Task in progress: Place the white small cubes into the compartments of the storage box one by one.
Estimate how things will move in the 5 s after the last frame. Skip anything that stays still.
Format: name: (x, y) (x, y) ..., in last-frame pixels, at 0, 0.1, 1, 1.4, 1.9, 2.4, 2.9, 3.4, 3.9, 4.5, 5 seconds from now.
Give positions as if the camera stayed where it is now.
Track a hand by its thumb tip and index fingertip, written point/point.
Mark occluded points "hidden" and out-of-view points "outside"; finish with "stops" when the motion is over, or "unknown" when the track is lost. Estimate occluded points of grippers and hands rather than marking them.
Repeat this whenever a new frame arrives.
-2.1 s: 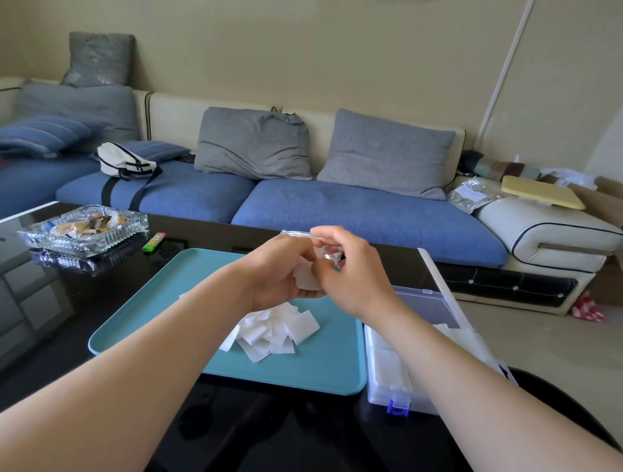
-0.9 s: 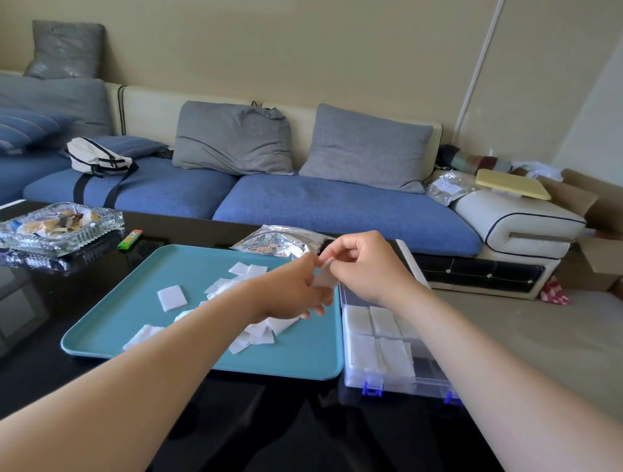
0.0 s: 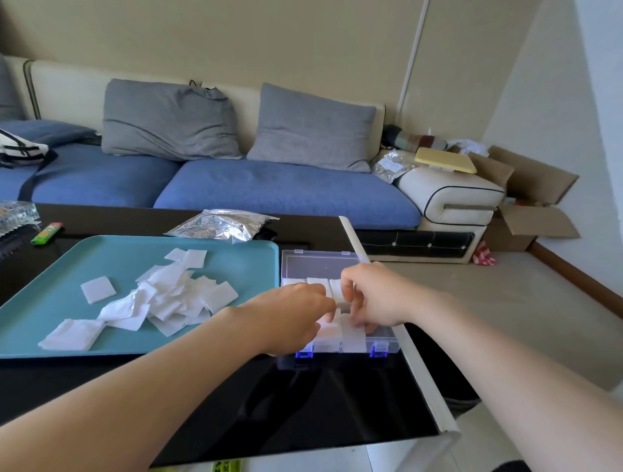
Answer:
small stack of white square pads: (220, 296) (220, 296) (220, 296) (220, 296) (215, 288) (224, 278) (229, 247) (221, 251) (220, 260) (223, 253) (224, 248)
left hand: (320, 318)/(333, 315) (320, 319)/(334, 316) (228, 271)/(235, 273) (190, 315)/(200, 277) (188, 271)/(182, 263) (180, 276)/(171, 271) (198, 238)/(200, 246) (197, 254)/(224, 248) (202, 249)/(220, 253) (211, 257)/(214, 251) (207, 244)/(212, 244)
right hand: (362, 318)/(354, 302) (360, 321)/(354, 307) (320, 276)/(308, 266) (242, 278)/(239, 273) (224, 292)/(231, 293) (247, 270)/(233, 281) (237, 228)/(219, 233) (233, 225)/(221, 239) (222, 238)/(219, 237) (215, 236)/(214, 239) (241, 231)/(223, 218)

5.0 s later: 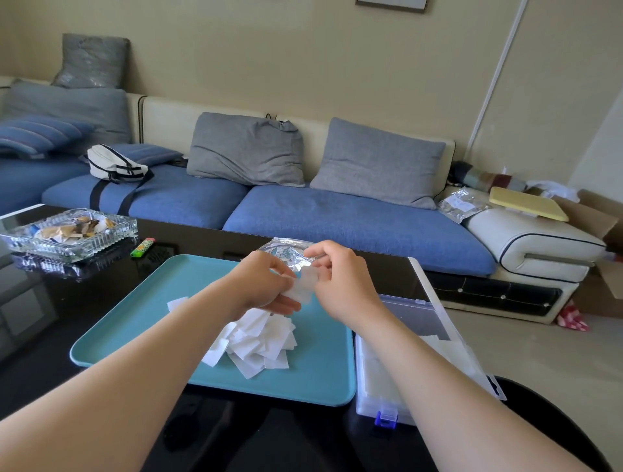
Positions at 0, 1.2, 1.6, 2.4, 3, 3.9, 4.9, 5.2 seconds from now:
small stack of white square pads: (303, 285) (308, 277) (306, 276) (312, 285) (403, 327) (441, 410) hidden hidden
left hand: (288, 280)/(293, 281) (307, 277)/(309, 280) (310, 275)/(328, 271) (325, 303)/(339, 300) (363, 334)/(377, 326) (392, 375)/(409, 383) (240, 307)/(265, 300) (247, 323)/(262, 302)
right hand: (325, 272)/(307, 256) (290, 285)/(300, 279) (291, 280)/(288, 263) (319, 280)/(302, 252) (414, 317)/(395, 322) (456, 397)/(452, 380) (277, 334)/(291, 323) (273, 348)/(289, 326)

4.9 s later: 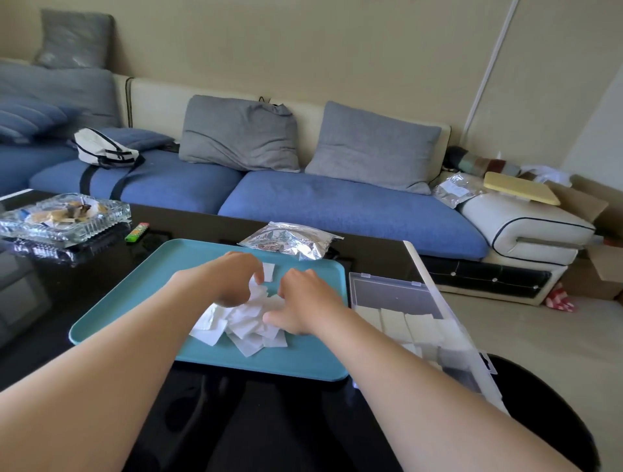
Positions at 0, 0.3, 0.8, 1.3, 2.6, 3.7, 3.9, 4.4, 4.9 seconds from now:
small stack of white square pads: (274, 308) (272, 310) (295, 281) (303, 268) (311, 262) stops
left hand: (238, 288)/(263, 282) (245, 304)/(259, 284) (275, 264)/(275, 263) (303, 251)/(305, 257) (310, 255)/(310, 255) stops
right hand: (275, 314)/(288, 303) (271, 328)/(287, 307) (306, 276)/(300, 286) (320, 257)/(311, 256) (316, 253)/(324, 243) (304, 272)/(333, 271) (301, 275)/(319, 254) (316, 256)/(316, 251) (333, 248)/(328, 260)

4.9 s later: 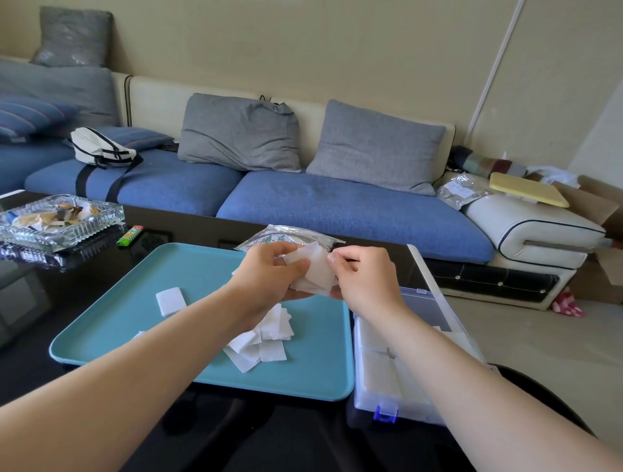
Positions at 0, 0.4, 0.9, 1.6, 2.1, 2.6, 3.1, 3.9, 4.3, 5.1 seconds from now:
small stack of white square pads: (313, 269) (315, 270) (311, 272) (317, 266) (313, 270) (320, 271) (317, 275) (320, 262) (316, 256) (318, 247)
left hand: (306, 264)/(309, 258) (309, 258)/(314, 261) (314, 267)/(318, 262) (306, 265)/(312, 260) (301, 266)/(316, 263) (300, 264)/(312, 260) (305, 254)/(308, 265) (291, 266)/(308, 251) (302, 262)/(308, 243) (280, 264)/(291, 240)
right hand: (334, 255)/(329, 269) (341, 258)/(330, 279) (336, 261)/(324, 264) (329, 249)/(320, 244) (320, 259)/(318, 254) (331, 246)/(326, 246) (331, 250)/(325, 249) (361, 236)/(355, 233) (331, 261)/(330, 253) (341, 245)/(342, 238)

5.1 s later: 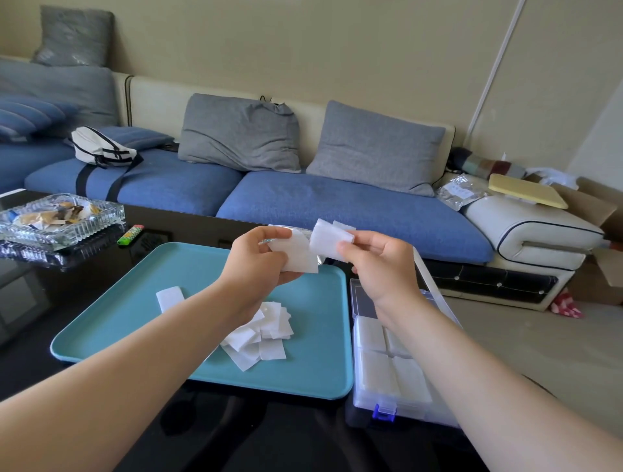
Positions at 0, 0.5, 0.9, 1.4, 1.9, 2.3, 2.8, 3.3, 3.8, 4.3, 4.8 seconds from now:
small stack of white square pads: (317, 246) (319, 249) (310, 272) (317, 261) (319, 268) (319, 263) (312, 250) (315, 247) (316, 263) (307, 269) (302, 283)
left hand: (280, 263)/(291, 240) (307, 254)/(312, 252) (294, 257)/(302, 267) (285, 265)/(306, 255) (304, 273)/(315, 251) (307, 270)/(315, 255) (290, 257)/(302, 242) (286, 249)/(300, 241) (301, 264)/(310, 257) (301, 260)/(331, 275) (324, 279)/(329, 285)
right hand: (341, 245)/(341, 238) (330, 250)/(329, 243) (329, 253)/(317, 244) (346, 243)/(338, 246) (334, 253)/(325, 248) (329, 251)/(323, 246) (332, 254)/(329, 251) (337, 253)/(333, 247) (306, 282)/(319, 235) (297, 283)/(297, 252) (299, 291)/(290, 264)

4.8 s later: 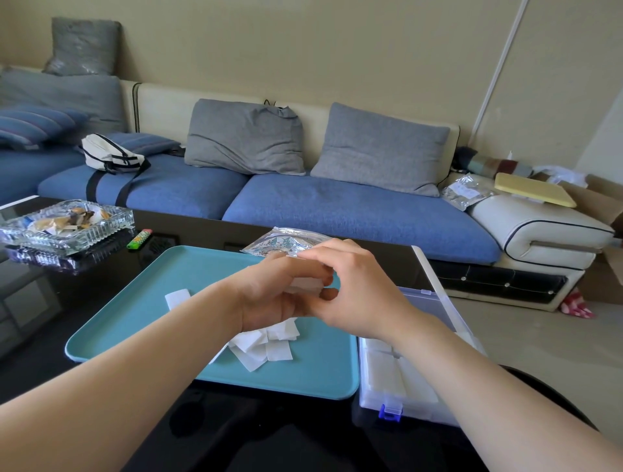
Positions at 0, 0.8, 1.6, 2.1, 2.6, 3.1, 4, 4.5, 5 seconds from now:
small stack of white square pads: (308, 284) (309, 284) (324, 269) (414, 328) (457, 391) (455, 397) (459, 404) stops
left hand: (329, 280)/(334, 286) (322, 299)/(345, 270) (325, 271)/(330, 267) (381, 318)/(386, 319) (395, 378)/(450, 367) (391, 373)/(439, 365) (411, 360)/(438, 345) (385, 367)/(445, 364) (374, 340)/(405, 345)
right hand: (305, 293)/(296, 266) (320, 266)/(303, 254) (333, 264)/(333, 263) (419, 307)/(407, 307) (465, 382)/(454, 377) (459, 383)/(454, 365) (449, 349)/(428, 337) (463, 363)/(467, 373) (434, 369)/(434, 379)

